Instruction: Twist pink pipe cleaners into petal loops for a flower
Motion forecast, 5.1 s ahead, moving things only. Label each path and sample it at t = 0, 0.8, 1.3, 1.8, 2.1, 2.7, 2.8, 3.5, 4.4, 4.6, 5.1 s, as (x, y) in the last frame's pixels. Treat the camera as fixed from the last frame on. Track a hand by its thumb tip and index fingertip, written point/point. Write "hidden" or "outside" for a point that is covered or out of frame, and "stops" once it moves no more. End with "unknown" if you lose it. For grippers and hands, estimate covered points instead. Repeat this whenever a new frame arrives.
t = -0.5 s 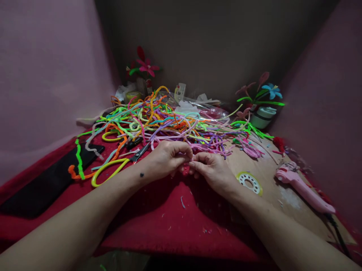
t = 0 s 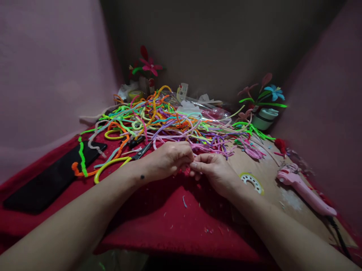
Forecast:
pink pipe cleaner petal: (192, 162) (195, 157) (194, 157) (193, 159) (192, 163) (192, 154) (193, 156) (196, 155) (204, 149) (206, 148) (209, 146)
left hand: (192, 161)/(193, 168) (196, 155)/(193, 158) (195, 156)/(193, 158) (192, 158)/(194, 162) (191, 160)/(192, 166) (194, 150)/(191, 156) (195, 152)/(190, 157) (196, 150)/(193, 157) (203, 156)/(195, 165) (204, 150)/(195, 157) (207, 160)/(202, 161)
right hand: (190, 165)/(192, 171) (195, 161)/(196, 163) (191, 162)/(190, 164) (190, 162)/(193, 167) (189, 167)/(191, 171) (193, 159)/(195, 167) (191, 160)/(193, 168) (190, 163)/(195, 173) (202, 149)/(203, 159) (203, 147)/(204, 157) (205, 147)/(205, 157)

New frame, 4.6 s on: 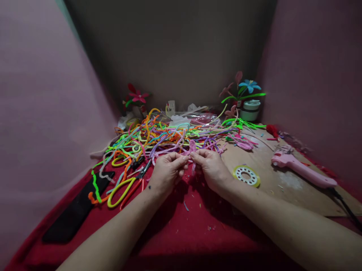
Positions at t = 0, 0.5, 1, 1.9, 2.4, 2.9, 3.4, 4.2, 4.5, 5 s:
pink pipe cleaner petal: (192, 152) (195, 150) (195, 150) (187, 167) (186, 168) (185, 172) (185, 176) (185, 165) (185, 165) (188, 159)
left hand: (191, 154)/(186, 163) (196, 163)/(193, 164) (198, 164)/(197, 163) (187, 162)/(187, 168) (189, 160)/(187, 166) (186, 163)/(183, 171) (184, 161)/(180, 170) (186, 158)/(181, 166) (187, 159)/(182, 165) (188, 165)/(181, 173)
right hand: (189, 152)/(194, 160) (190, 152)/(195, 160) (191, 154)/(194, 160) (185, 173)/(191, 175) (182, 175)/(188, 178) (183, 176)/(188, 180) (183, 172)/(184, 179) (180, 171)/(183, 178) (182, 169)/(186, 175) (187, 163)/(191, 170)

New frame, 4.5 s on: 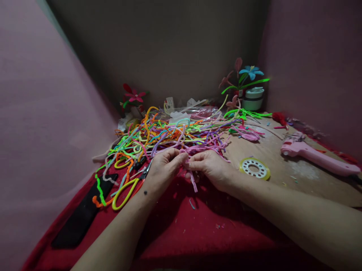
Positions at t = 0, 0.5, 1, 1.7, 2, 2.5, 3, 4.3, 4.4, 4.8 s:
pink pipe cleaner petal: (187, 162) (189, 156) (189, 158) (191, 162) (188, 164) (194, 150) (203, 143) (190, 157) stops
left hand: (188, 156)/(185, 162) (190, 162)/(184, 171) (186, 154)/(186, 152) (191, 160)/(186, 169) (190, 157)/(184, 165) (195, 159)/(194, 161) (210, 182)/(204, 183) (190, 155)/(188, 162) stops
right hand: (185, 166)/(189, 173) (189, 160)/(194, 167) (188, 165)/(192, 172) (188, 168)/(191, 175) (186, 169)/(190, 175) (190, 151)/(192, 154) (197, 143)/(204, 149) (188, 162)/(194, 168) stops

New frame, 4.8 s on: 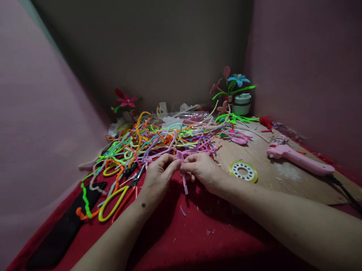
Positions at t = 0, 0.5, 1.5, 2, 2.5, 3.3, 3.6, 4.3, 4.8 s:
pink pipe cleaner petal: (181, 162) (180, 163) (179, 169) (179, 171) (176, 169) (180, 162) (181, 168) (184, 159) (183, 157)
left hand: (181, 162)/(179, 169) (181, 161)/(179, 166) (180, 160)/(178, 163) (180, 162)/(177, 171) (178, 158)/(173, 168) (178, 157)/(180, 162) (182, 162)/(184, 168) (178, 157)/(178, 163) (186, 167)/(184, 170)
right hand: (180, 169)/(186, 173) (182, 173)/(184, 176) (177, 176)/(182, 182) (176, 179)/(180, 186) (173, 171)/(174, 183) (173, 168)/(182, 173) (175, 173)/(183, 180) (179, 161)/(186, 168) (181, 161)/(185, 163)

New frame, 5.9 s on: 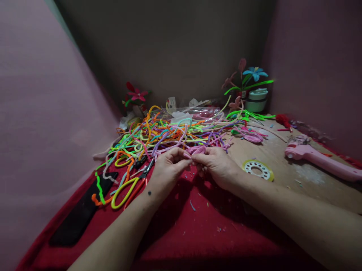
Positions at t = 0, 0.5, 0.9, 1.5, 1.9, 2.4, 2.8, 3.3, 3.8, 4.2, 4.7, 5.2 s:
left hand: (195, 160)/(191, 159) (196, 159)/(191, 167) (197, 158)/(192, 167) (191, 154)/(192, 160) (193, 158)/(192, 162) (193, 155)/(196, 164) (194, 155)/(199, 163) (190, 153)/(193, 162) (191, 155)/(190, 163) (190, 156)/(189, 159) (192, 154)/(191, 161) (193, 158)/(193, 160)
right hand: (191, 158)/(197, 163) (195, 146)/(197, 157) (195, 146)/(198, 157) (194, 146)/(198, 155) (191, 153)/(193, 157) (192, 153)/(194, 157) (194, 151)/(195, 157) (196, 145)/(193, 159) (190, 151)/(193, 160) (196, 142)/(193, 155) (190, 155)/(190, 157) (194, 157)/(197, 161)

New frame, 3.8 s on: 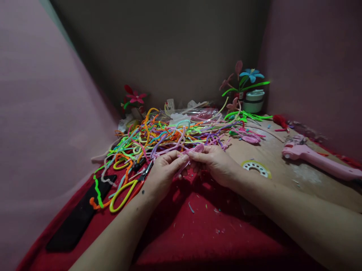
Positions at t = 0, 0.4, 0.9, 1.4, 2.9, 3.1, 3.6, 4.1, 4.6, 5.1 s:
pink pipe cleaner petal: (193, 153) (191, 151) (192, 150) (193, 152) (187, 166) (186, 168) (188, 170) (189, 175) (190, 172) (187, 165)
left hand: (189, 157)/(188, 165) (188, 158)/(187, 161) (189, 156)/(189, 163) (191, 159)/(191, 162) (185, 155)/(184, 163) (184, 157)/(184, 165) (189, 156)/(189, 160) (189, 157)/(187, 165) (190, 160)/(187, 167) (180, 146)/(181, 158)
right hand: (188, 153)/(191, 161) (194, 144)/(191, 157) (188, 157)/(188, 159) (192, 159)/(195, 163) (185, 172)/(190, 180) (186, 173)/(190, 181) (181, 169)/(184, 174) (181, 172)/(184, 174) (187, 170)/(192, 179) (185, 169)/(191, 177)

